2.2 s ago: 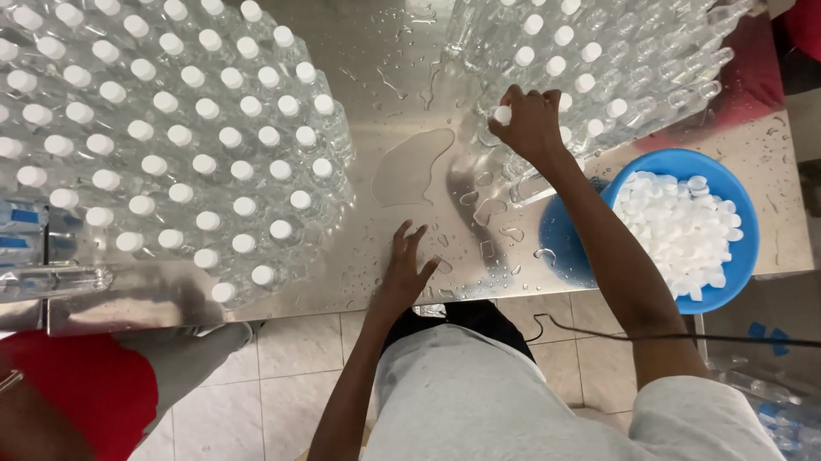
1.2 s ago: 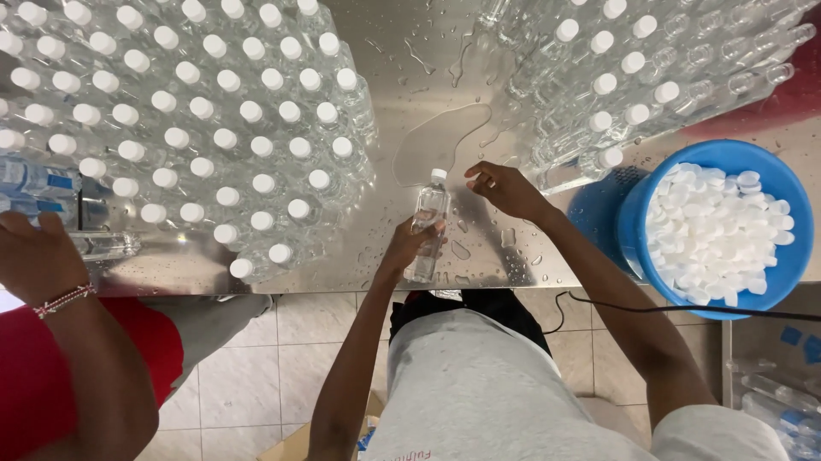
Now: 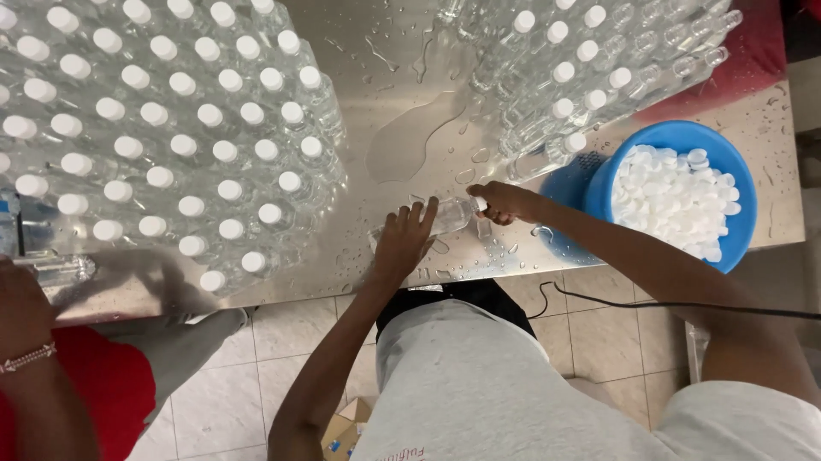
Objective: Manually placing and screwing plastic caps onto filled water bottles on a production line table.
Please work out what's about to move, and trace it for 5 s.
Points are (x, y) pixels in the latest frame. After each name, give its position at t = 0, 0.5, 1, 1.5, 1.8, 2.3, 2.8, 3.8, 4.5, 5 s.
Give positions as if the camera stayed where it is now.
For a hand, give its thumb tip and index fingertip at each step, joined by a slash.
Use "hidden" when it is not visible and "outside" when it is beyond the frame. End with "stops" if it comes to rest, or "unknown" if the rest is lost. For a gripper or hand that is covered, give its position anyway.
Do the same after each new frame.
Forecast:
clear water bottle with white cap: (432, 220) (409, 224) (422, 234) (425, 286) (410, 256) (243, 329) (178, 324) (132, 301) (121, 288) (111, 276)
clear water bottle with white cap: (237, 275) (237, 275) (237, 275) (237, 275) (237, 275) (237, 275) (218, 286) (154, 273) (142, 262) (131, 251)
clear water bottle with white cap: (275, 259) (275, 259) (275, 259) (275, 259) (275, 259) (279, 268) (254, 269) (179, 268) (181, 255) (182, 246)
clear water bottle with white cap: (535, 129) (535, 129) (535, 129) (535, 129) (535, 129) hidden hidden hidden hidden (550, 137)
left hand: (429, 238)/(433, 200) (428, 228)/(419, 215) (440, 245)/(430, 213) (439, 289)/(460, 275) (424, 274)/(408, 236) (290, 293)/(237, 303) (239, 297)/(172, 300) (195, 271)/(130, 312) (180, 278)/(127, 314) (393, 254)/(366, 226)
right hand: (466, 190)/(480, 214) (471, 166)/(472, 188) (457, 191)/(451, 180) (477, 241)/(483, 224) (450, 218)/(461, 223) (303, 288)/(300, 230) (255, 292)/(265, 227) (198, 289)/(200, 233) (272, 285)/(270, 272) (542, 121)/(560, 110)

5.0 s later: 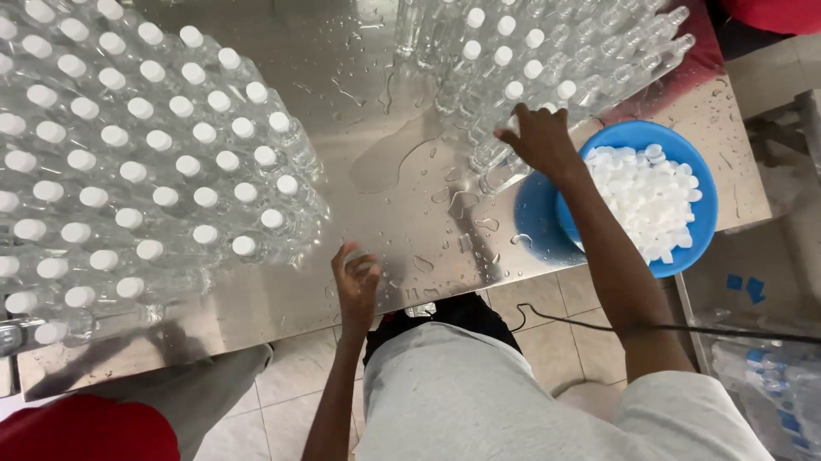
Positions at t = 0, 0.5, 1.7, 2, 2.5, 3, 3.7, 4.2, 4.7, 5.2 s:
clear water bottle with white cap: (511, 143) (441, 206) (419, 243) (405, 292) (380, 289) (223, 278) (211, 268) stops
clear water bottle with white cap: (511, 169) (511, 169) (511, 169) (511, 169) (511, 169) (510, 169) (507, 169) (465, 212) (390, 249) (404, 260)
left hand: (376, 269)/(347, 246) (455, 241)/(420, 188) (433, 272)/(419, 243) (417, 299)/(425, 286) (383, 304)/(378, 269) (259, 264)/(207, 287) (268, 287)/(247, 299) (454, 250)/(421, 199) (401, 244)/(402, 240) (416, 265)/(417, 249)
right hand: (501, 130)/(517, 118) (448, 187)/(452, 171) (433, 193)/(462, 210) (445, 247)/(446, 225) (413, 260)/(434, 258) (476, 179)/(487, 202) (506, 157)/(500, 152) (482, 200)/(483, 181) (433, 196)/(428, 184) (422, 206)/(412, 204)

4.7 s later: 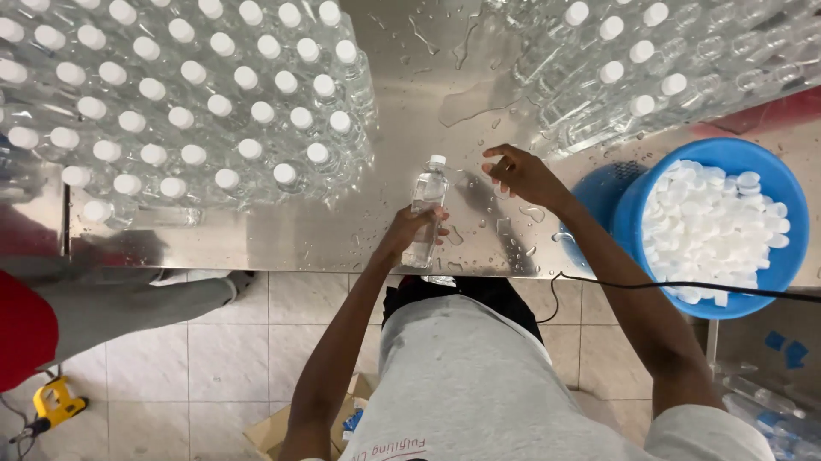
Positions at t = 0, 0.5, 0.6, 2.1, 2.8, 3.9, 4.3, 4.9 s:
clear water bottle with white cap: (427, 211) (440, 226) (442, 230) (390, 258) (186, 227) stops
clear water bottle with white cap: (577, 100) (577, 100) (577, 100) hidden (595, 90) (442, 205) (445, 206) (446, 243)
left hand: (441, 209)/(441, 205) (451, 235)/(456, 219) (452, 241)/(460, 223) (379, 263)/(385, 236) (209, 217)/(156, 250) (457, 212)/(456, 204) (460, 209)/(464, 206) (448, 253)/(466, 238)
right hand: (487, 167)/(485, 153) (473, 176)/(463, 170) (475, 176)/(468, 177) (421, 234)/(444, 236) (599, 70)/(625, 59) (481, 167)/(478, 161) (497, 166)/(487, 145) (487, 191)/(492, 187)

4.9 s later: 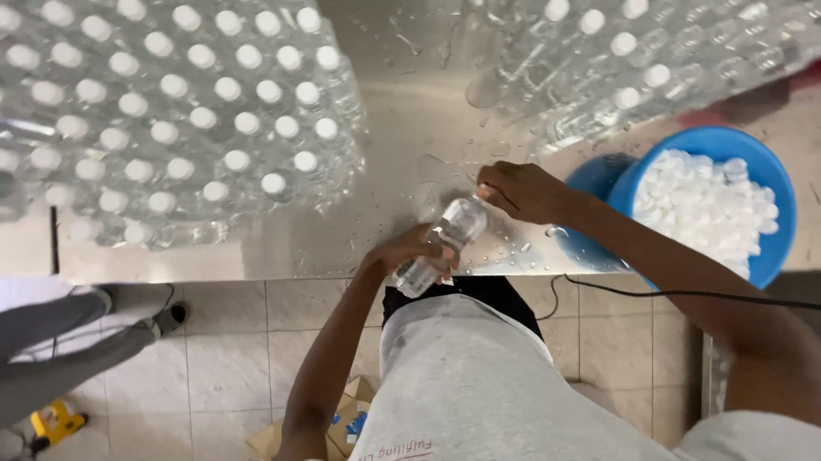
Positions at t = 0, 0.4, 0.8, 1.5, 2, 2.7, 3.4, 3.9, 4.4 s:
clear water bottle with white cap: (441, 246) (430, 247) (300, 249) (224, 234) stops
clear water bottle with white cap: (527, 47) (524, 54) (521, 61) (516, 71) (458, 189) (440, 229) (413, 285) (377, 251) (268, 226)
left hand: (444, 256)/(461, 240) (436, 266)/(427, 230) (331, 253)/(283, 246) (268, 243)/(230, 262) (462, 225)/(451, 177) (454, 232)/(451, 218) (420, 288)/(433, 273) (389, 269)/(368, 234) (287, 218)/(240, 235)
right hand: (480, 193)/(485, 189) (463, 205)/(486, 223) (457, 164)/(475, 186) (525, 47)/(540, 33) (471, 156)/(469, 149) (468, 174)/(457, 166) (466, 247)/(474, 231) (417, 196)/(447, 233) outside

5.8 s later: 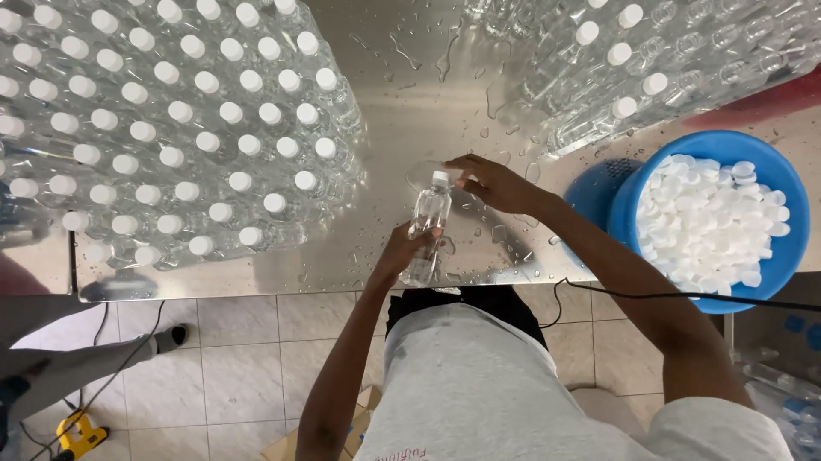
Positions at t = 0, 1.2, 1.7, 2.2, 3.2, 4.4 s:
clear water bottle with white cap: (427, 227) (403, 261) (178, 286) (154, 282) stops
clear water bottle with white cap: hidden hidden hidden outside (424, 222) (404, 303)
left hand: (446, 232)/(439, 225) (403, 276)/(394, 243) (193, 270)/(180, 282) (171, 293)/(106, 332) (442, 223)/(441, 221) (406, 323)/(421, 314)
right hand: (461, 182)/(446, 167) (434, 227)/(464, 250) (495, 102)/(511, 118) outside (479, 176)/(468, 160) (462, 254)/(470, 256)

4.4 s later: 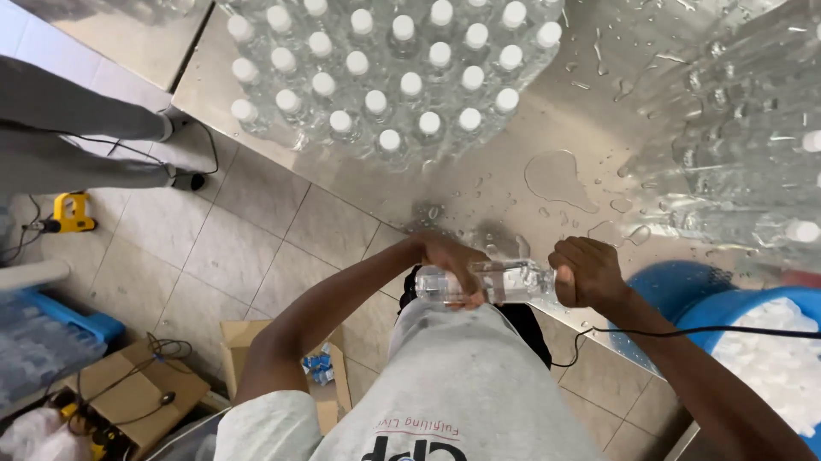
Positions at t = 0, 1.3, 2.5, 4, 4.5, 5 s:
clear water bottle with white cap: (488, 283) (331, 151) stops
clear water bottle with white cap: hidden (749, 65) (539, 226) (385, 210) (360, 171) (407, 183)
clear water bottle with white cap: hidden hidden hidden hidden (740, 159) (678, 179)
left hand: (484, 302)/(494, 301) (325, 188)/(279, 173) (536, 245)/(529, 224) (407, 222)/(371, 195) (380, 174)/(326, 166) (526, 225)/(491, 177)
right hand: (564, 271)/(561, 276) (797, 27)/outside (593, 200)/(583, 177) (575, 176)/(582, 200) (786, 136)/(813, 133) (697, 168)/(715, 163)

